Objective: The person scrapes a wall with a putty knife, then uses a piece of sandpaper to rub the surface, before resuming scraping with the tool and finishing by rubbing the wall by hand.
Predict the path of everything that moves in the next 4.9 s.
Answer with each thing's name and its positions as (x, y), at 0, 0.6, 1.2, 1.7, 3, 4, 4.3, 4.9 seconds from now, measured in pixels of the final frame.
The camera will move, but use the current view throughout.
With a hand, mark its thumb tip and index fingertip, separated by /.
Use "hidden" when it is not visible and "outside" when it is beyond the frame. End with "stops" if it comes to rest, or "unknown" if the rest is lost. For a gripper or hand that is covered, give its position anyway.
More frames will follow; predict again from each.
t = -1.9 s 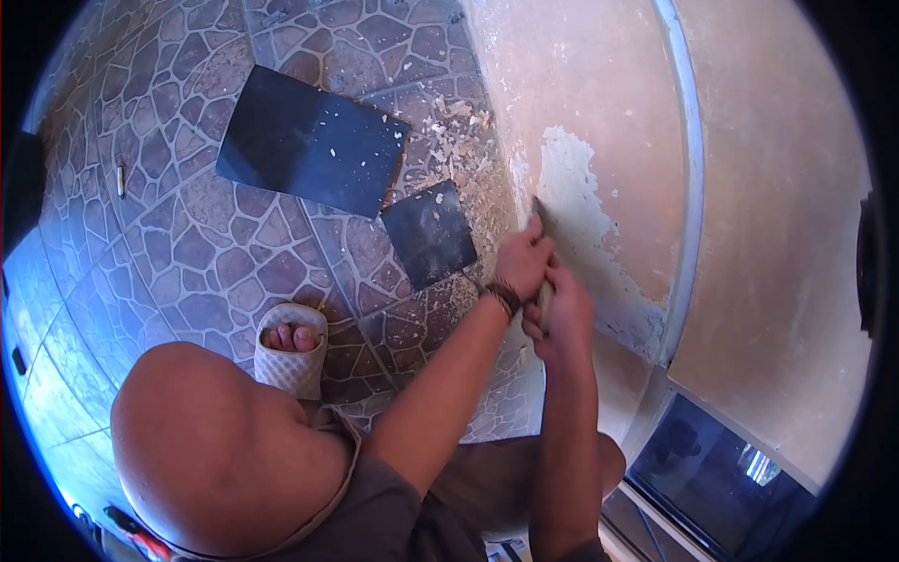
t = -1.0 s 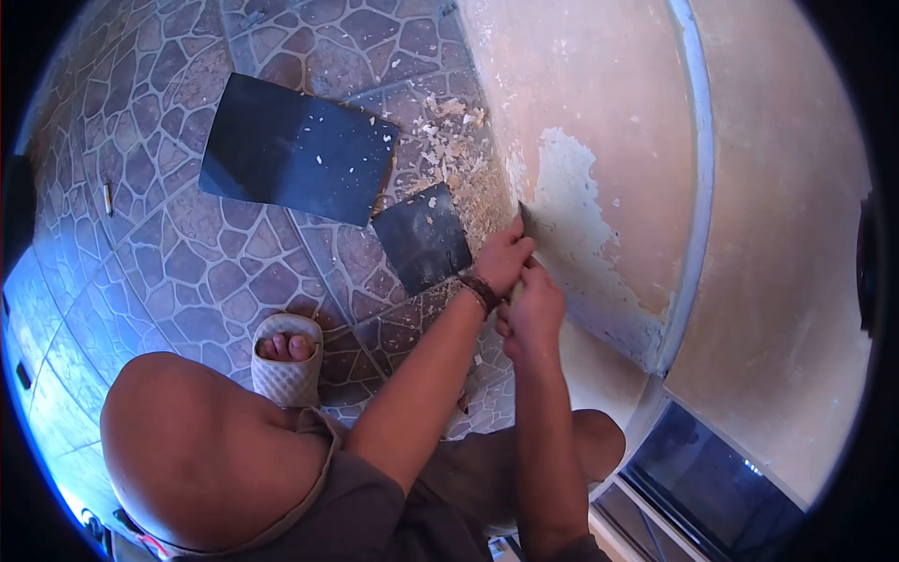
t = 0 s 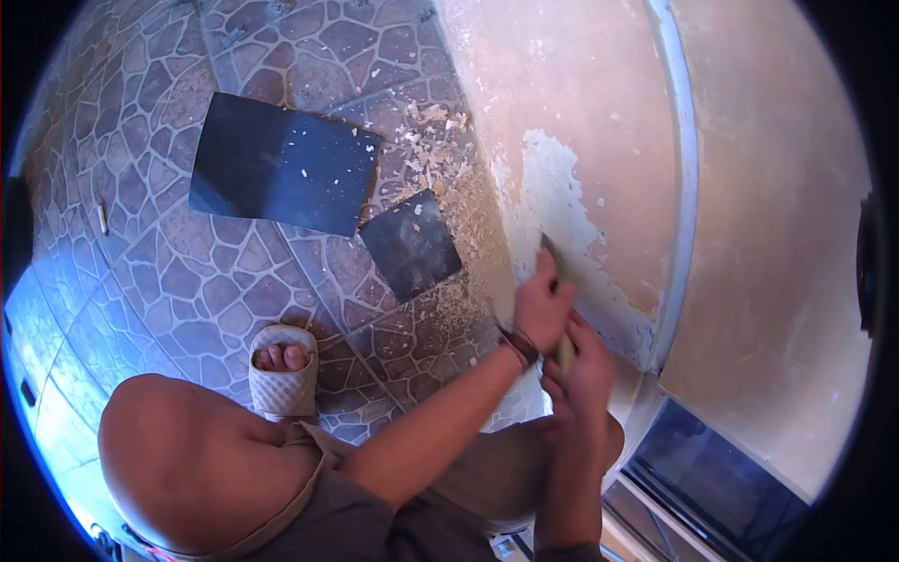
putty knife with wooden handle: (556, 298) (552, 299) (581, 326) (581, 362) (589, 330) (567, 322) (573, 321) (567, 294)
left hand: (554, 281)/(544, 257) (560, 280)/(549, 255) (592, 317)/(583, 263) (593, 339)/(593, 298) (586, 337)/(614, 302) (578, 319)/(583, 275) (578, 311)/(591, 273) (575, 301)/(578, 249)
right hand: (573, 322)/(556, 306) (569, 329)/(550, 311) (597, 364)/(583, 338) (579, 390)/(577, 362) (576, 343)/(569, 313) (569, 350)/(562, 326) (566, 352)/(554, 331) (560, 334)/(549, 309)

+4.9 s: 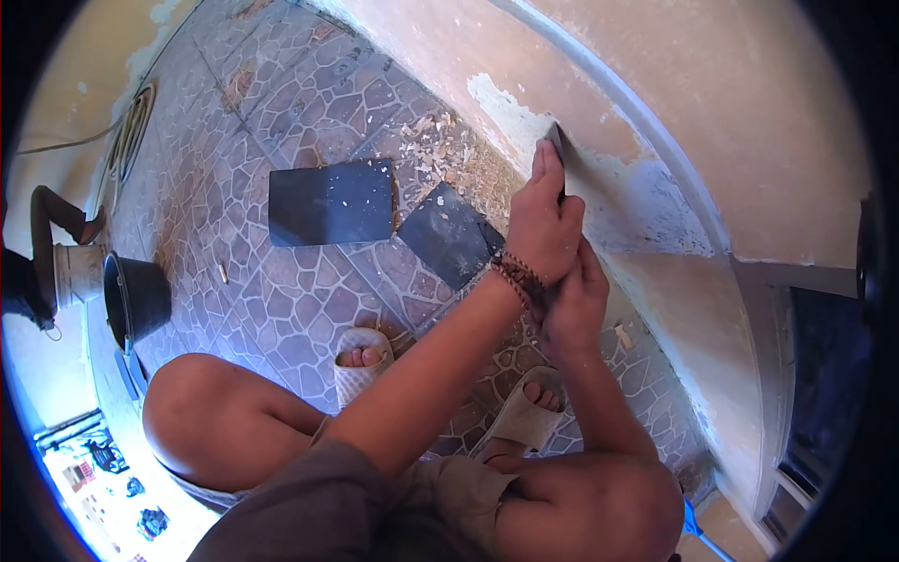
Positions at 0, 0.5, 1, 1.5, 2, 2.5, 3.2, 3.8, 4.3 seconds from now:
putty knife with wooden handle: (559, 200) (557, 191) (545, 181) (546, 170) (542, 177) (528, 158) (493, 117) (498, 117) (490, 105)
left hand: (571, 203)/(543, 148) (568, 196)/(539, 138) (555, 181)/(529, 126) (556, 165)/(521, 105) (545, 174)/(514, 116) (535, 157)/(502, 104) (501, 113)/(469, 72) (510, 118)/(481, 75) (490, 98)/(462, 62)
right hand: (572, 248)/(557, 229) (576, 236)/(559, 219) (563, 228)/(547, 209) (562, 216)/(547, 203) (555, 220)/(540, 210) (537, 200)/(523, 189) (507, 151)/(495, 148) (504, 149)/(492, 144) (498, 132)/(488, 128)

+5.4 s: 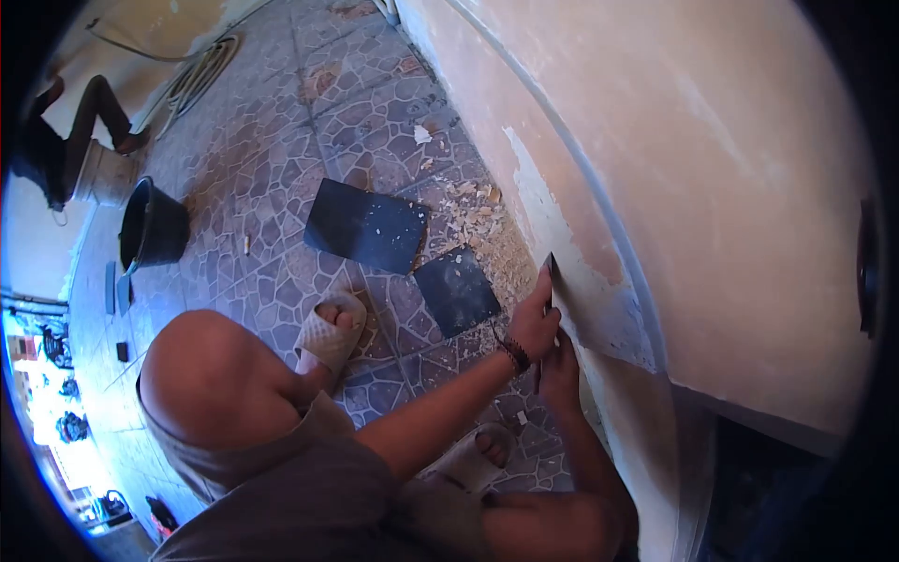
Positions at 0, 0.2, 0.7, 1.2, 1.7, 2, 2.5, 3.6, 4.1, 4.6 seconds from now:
putty knife with wooden handle: (551, 301) (554, 310) (533, 275) (530, 267) (535, 287) (541, 292) (529, 260) (505, 234) (505, 236) (514, 241)
left hand: (552, 311)/(542, 268) (555, 316)/(548, 268) (527, 277)/(522, 230) (523, 267)/(521, 222) (524, 295)/(529, 245) (533, 296)/(530, 245) (529, 260)/(524, 226) (523, 227)/(532, 225) (521, 233)/(529, 223) (524, 239)/(526, 229)
right hand: (544, 343)/(547, 333) (540, 358)/(548, 362) (515, 315)/(519, 320) (513, 306)/(517, 312) (515, 325)/(519, 329) (524, 327)/(531, 331) (510, 305)/(532, 285) (467, 238)/(494, 231) (476, 236)/(498, 232) (486, 250)/(507, 245)

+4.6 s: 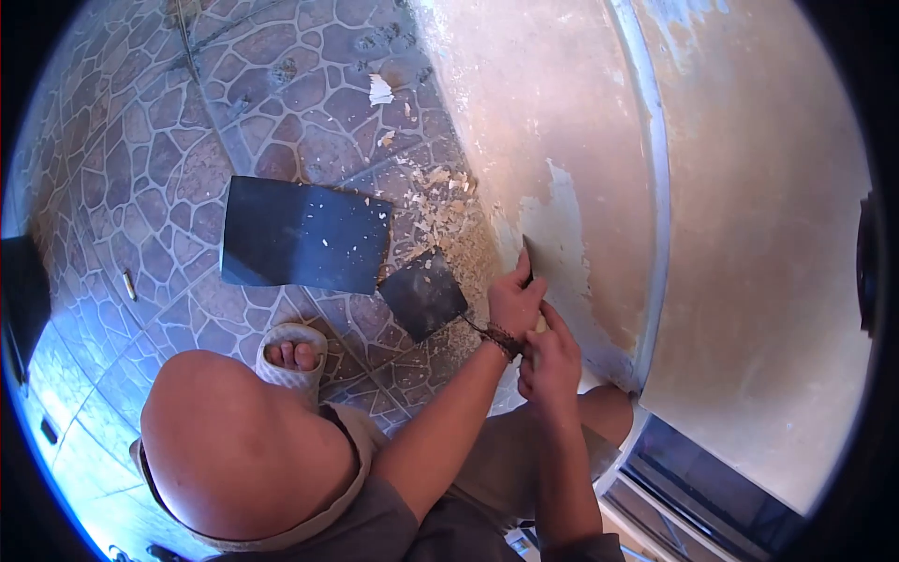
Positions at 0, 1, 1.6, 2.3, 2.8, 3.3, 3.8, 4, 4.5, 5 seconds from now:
putty knife with wooden handle: (532, 289) (517, 283) (510, 288) (529, 301) (522, 287) (529, 280) (512, 258) (531, 269) (523, 270) (507, 259)
left hand: (531, 275)/(522, 252) (523, 270)/(524, 254) (517, 279)/(510, 259) (537, 286)/(531, 273) (527, 271)/(525, 254) (532, 261)/(525, 243) (520, 240)/(518, 223) (533, 248)/(530, 238) (527, 253)/(526, 243) (519, 243)/(522, 242)
right hand: (534, 331)/(534, 303) (518, 313)/(520, 292) (515, 315)/(513, 294) (542, 333)/(538, 315) (517, 316)/(522, 292) (532, 316)/(529, 294) (521, 293)/(520, 270) (533, 304)/(528, 281) (528, 306)/(527, 282) (511, 287)/(512, 267)

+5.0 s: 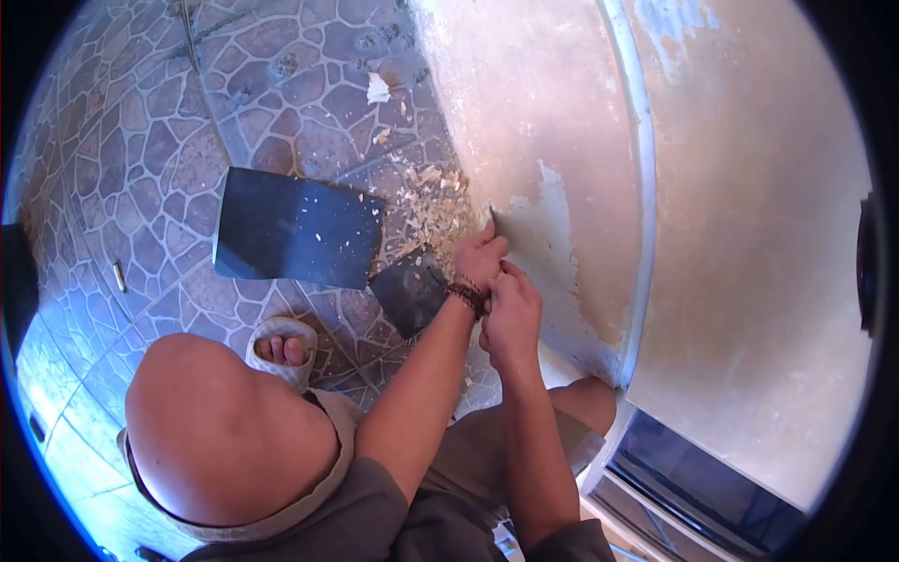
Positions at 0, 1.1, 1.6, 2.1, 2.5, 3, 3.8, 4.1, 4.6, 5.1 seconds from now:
putty knife with wooden handle: (497, 256) (489, 241) (491, 251) (500, 264) (562, 289) (560, 271) (551, 237) (555, 251) (527, 205) (541, 258)
left hand: (508, 241)/(512, 240) (491, 233)/(490, 219) (493, 239)/(499, 234) (511, 260)/(494, 230) (572, 294)/(558, 233) (560, 253)/(545, 209) (554, 230)/(544, 181) (558, 240)/(544, 190) (543, 206)/(527, 161) (546, 236)/(536, 202)
right hand: (502, 282)/(502, 264) (489, 265)/(486, 252) (489, 270)/(489, 260) (506, 288)/(502, 276) (576, 340)/(568, 314) (570, 318)/(559, 295) (553, 293)/(550, 268) (562, 293)/(550, 269) (549, 248)/(533, 224) (549, 295)/(538, 270)

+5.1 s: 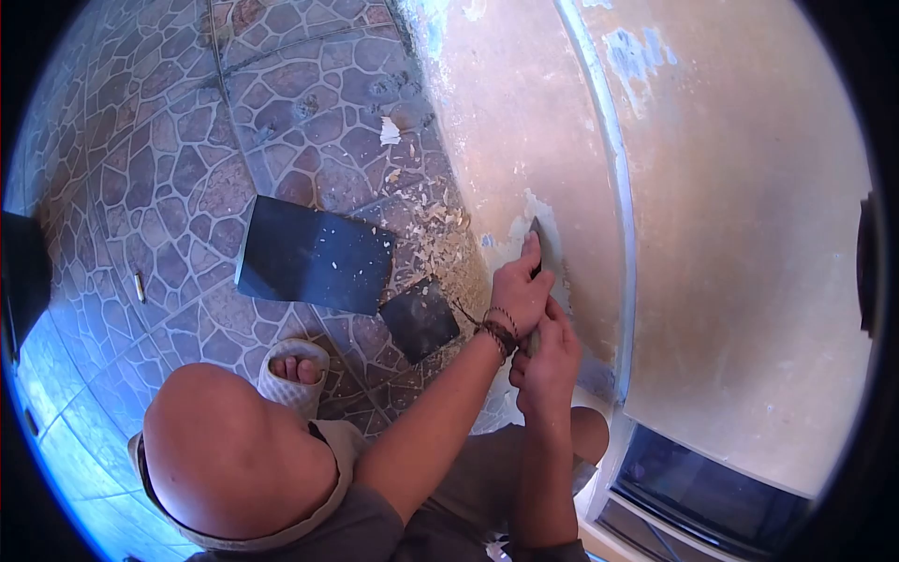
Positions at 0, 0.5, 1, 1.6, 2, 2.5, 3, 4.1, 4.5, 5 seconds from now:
putty knife with wooden handle: (535, 281) (512, 257) (519, 276) (521, 279) (500, 260) (510, 280) (489, 259) (514, 264) (511, 250) (526, 265)
left hand: (540, 262)/(530, 232) (524, 243)/(512, 217) (524, 258)/(521, 243) (528, 275)/(517, 247) (515, 265)/(507, 244) (513, 272)/(508, 255) (496, 259)/(493, 242) (516, 254)/(513, 248) (525, 254)/(519, 231) (529, 258)/(516, 232)
right hand: (542, 311)/(533, 291) (527, 286)/(519, 270) (523, 304)/(518, 284) (533, 305)/(523, 295) (517, 295)/(511, 282) (519, 315)/(512, 301) (500, 288)/(497, 276) (518, 290)/(512, 276) (521, 290)/(515, 280) (534, 304)/(523, 292)

